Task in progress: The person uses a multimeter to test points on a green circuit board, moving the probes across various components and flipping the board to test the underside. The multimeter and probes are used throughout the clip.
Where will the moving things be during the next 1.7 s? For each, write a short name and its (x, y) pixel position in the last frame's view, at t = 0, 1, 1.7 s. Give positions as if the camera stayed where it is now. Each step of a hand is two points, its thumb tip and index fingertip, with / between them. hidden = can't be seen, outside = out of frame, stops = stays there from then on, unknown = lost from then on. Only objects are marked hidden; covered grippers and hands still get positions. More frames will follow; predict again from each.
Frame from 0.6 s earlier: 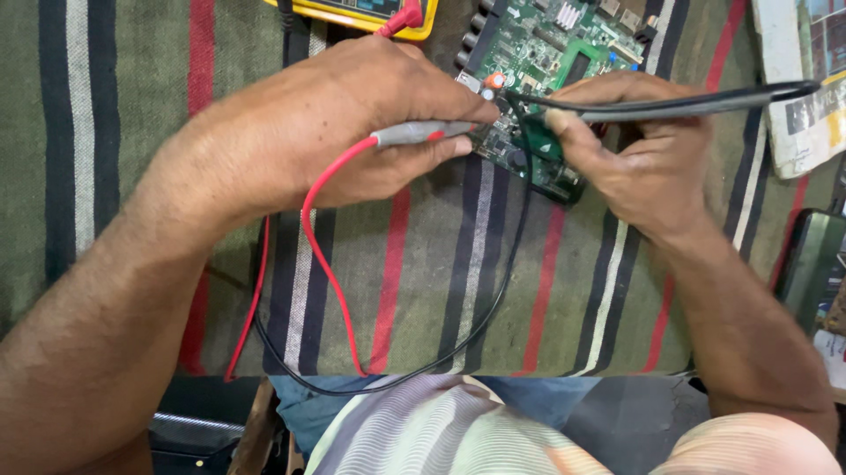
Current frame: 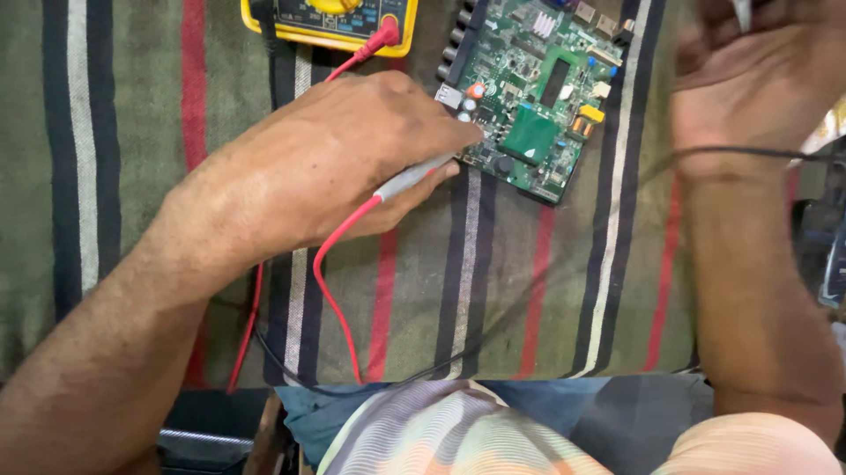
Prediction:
grey multimeter probe with red lead: (415, 175) (431, 189) (385, 202)
grey multimeter probe with black lead: (743, 13) (625, 157) hidden
left hand: (440, 182)/(468, 142) (458, 177)/(479, 135) (402, 185)/(446, 142)
right hand: (831, 2)/outside (535, 146)/(541, 126) (523, 183)/(493, 122)

